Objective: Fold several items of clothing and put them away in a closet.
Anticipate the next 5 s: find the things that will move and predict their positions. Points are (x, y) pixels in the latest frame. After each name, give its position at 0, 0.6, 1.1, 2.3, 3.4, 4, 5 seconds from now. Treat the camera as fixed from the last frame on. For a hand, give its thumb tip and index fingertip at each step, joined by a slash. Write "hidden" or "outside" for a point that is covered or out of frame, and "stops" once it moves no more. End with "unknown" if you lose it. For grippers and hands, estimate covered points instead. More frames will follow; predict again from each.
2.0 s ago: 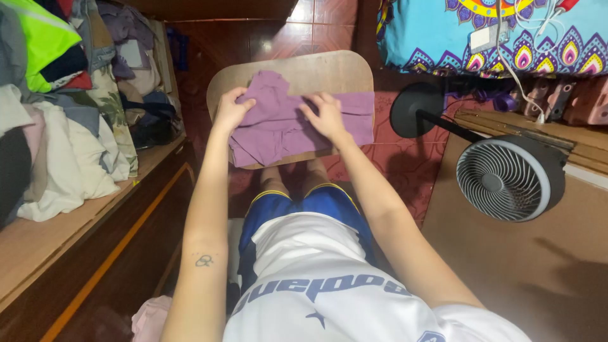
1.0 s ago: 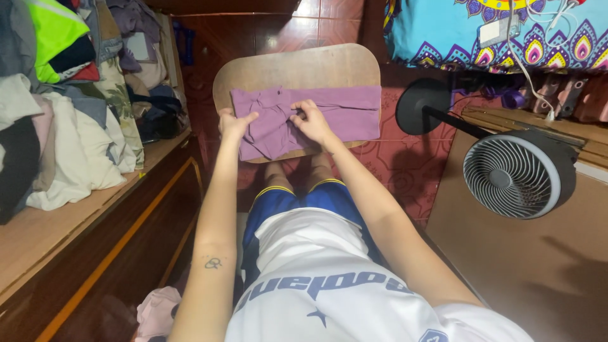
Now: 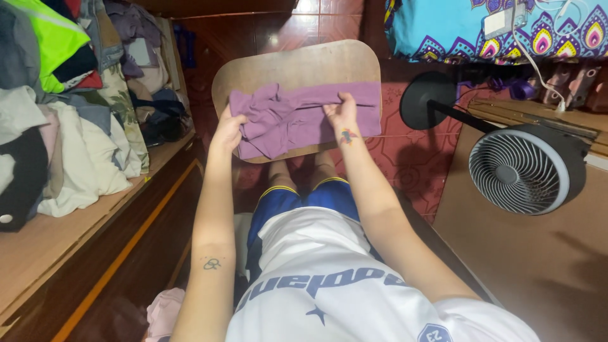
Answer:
purple shirt: (302, 116) (304, 111) (303, 107) (302, 112) (303, 114) (257, 121) (243, 119)
left hand: (248, 120)/(245, 93) (250, 111)/(236, 86) (244, 112)/(227, 89) (269, 121)/(274, 103) (297, 133)/(296, 108) (232, 108)/(244, 96) (256, 127)/(245, 106)
right hand: (342, 89)/(335, 90) (371, 80)/(372, 76) (371, 83)/(389, 65) (360, 97)/(380, 94) (369, 89)/(373, 93) (268, 104)/(271, 97) (266, 117)/(265, 110)

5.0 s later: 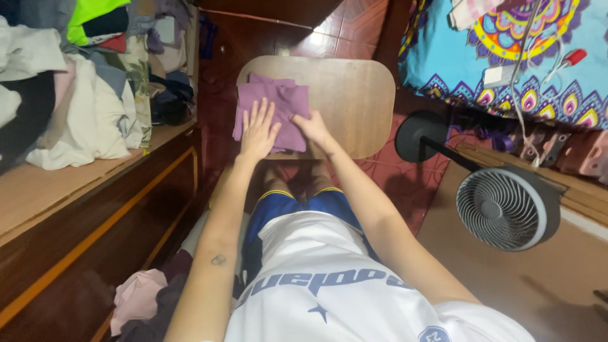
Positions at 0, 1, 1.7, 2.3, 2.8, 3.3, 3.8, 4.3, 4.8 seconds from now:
purple shirt: (274, 112) (80, 180) outside outside outside outside outside stops
left hand: (279, 124)/(272, 102) (145, 144)/(103, 125) outside outside outside outside outside outside outside
right hand: (291, 116)/(289, 110) (101, 238)/(59, 205) outside outside outside outside outside outside outside

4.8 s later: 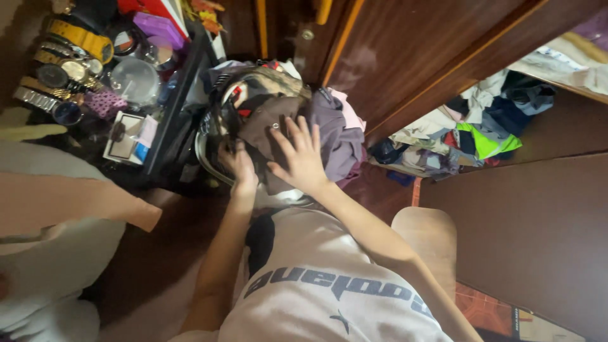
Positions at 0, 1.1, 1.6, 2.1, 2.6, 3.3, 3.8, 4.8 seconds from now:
beige, red and black printed shirt: (249, 100) (284, 113) (400, 175) (520, 229) outside outside outside outside
left hand: (234, 139)/(226, 139) (268, 132)/(293, 90) (416, 279)/(447, 258) (456, 238)/(461, 171) outside outside outside outside
right hand: (269, 167)/(274, 129) (317, 149)/(333, 106) (367, 179)/(383, 145) (521, 217)/(513, 191) outside outside outside outside

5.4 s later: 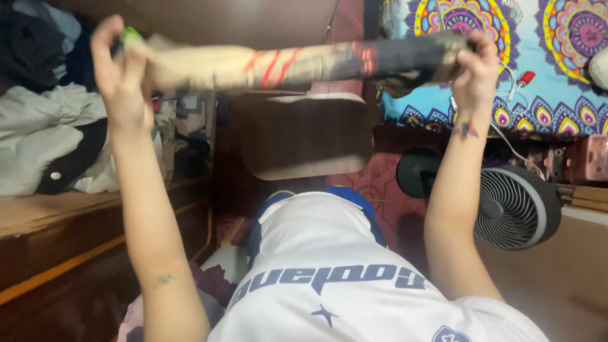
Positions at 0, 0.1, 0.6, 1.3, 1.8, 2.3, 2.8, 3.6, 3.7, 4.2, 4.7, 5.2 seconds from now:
beige, red and black printed shirt: (304, 68) (312, 108) (312, 138) (317, 146) (316, 146) (309, 147) (312, 143) (308, 138) (308, 138) (313, 134) (307, 145) (299, 129)
left hand: (142, 52)/(121, 31) (181, 112)/(166, 92) (240, 169)/(234, 162) (241, 178)/(237, 165) (243, 183)/(240, 180) (247, 158)/(233, 149) (252, 156)/(250, 152) (244, 180)/(249, 181) (246, 176)/(246, 175) (247, 136)/(243, 130) (236, 102)/(235, 116) (227, 106)/(218, 88)
right hand: (461, 55)/(472, 34) (440, 101)/(447, 81) (394, 155)/(395, 143) (405, 159)/(404, 143) (399, 155)/(400, 144) (392, 168)/(397, 156) (307, 162)/(298, 147) (291, 178)/(285, 173) (291, 179)/(280, 165) (330, 127)/(328, 114) (352, 95)/(353, 93) (362, 101)/(366, 100)

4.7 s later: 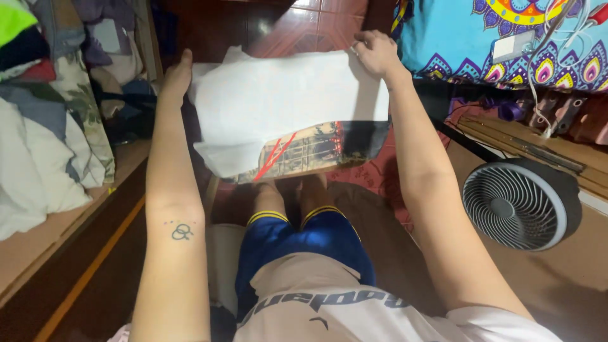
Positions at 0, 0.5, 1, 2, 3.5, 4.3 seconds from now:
beige, red and black printed shirt: (293, 112) (282, 107) (294, 130) (294, 136) (300, 129) (293, 131)
left hand: (186, 49)/(188, 66) (172, 74)/(151, 43) (210, 144)/(196, 122) (209, 126)/(203, 124) (201, 118)/(200, 116) (200, 116)/(201, 120)
right hand: (356, 43)/(357, 36) (371, 63)/(377, 60) (386, 111)/(387, 101) (405, 95)/(388, 93) (270, 133)/(273, 116) (247, 130)/(248, 117)

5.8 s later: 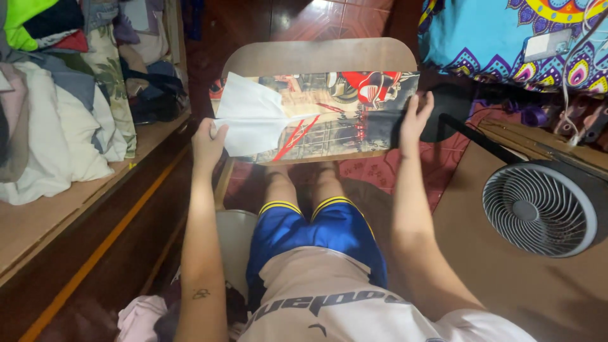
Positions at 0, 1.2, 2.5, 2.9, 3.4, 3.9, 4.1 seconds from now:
beige, red and black printed shirt: (318, 116) (361, 116) (293, 114) (296, 108) (299, 109) (285, 109) (282, 110)
left hand: (226, 126)/(217, 127) (382, 139)/(384, 108) (243, 117)/(237, 105) (304, 124)/(296, 104) (300, 121)/(294, 99) (281, 125)/(270, 97) (290, 130)/(276, 103)
right hand: (418, 95)/(433, 89) (479, 111)/(467, 100) (335, 112)/(358, 99) (337, 107)/(341, 106) (316, 121)/(320, 100) (303, 107)/(320, 93) (295, 110)/(304, 100)

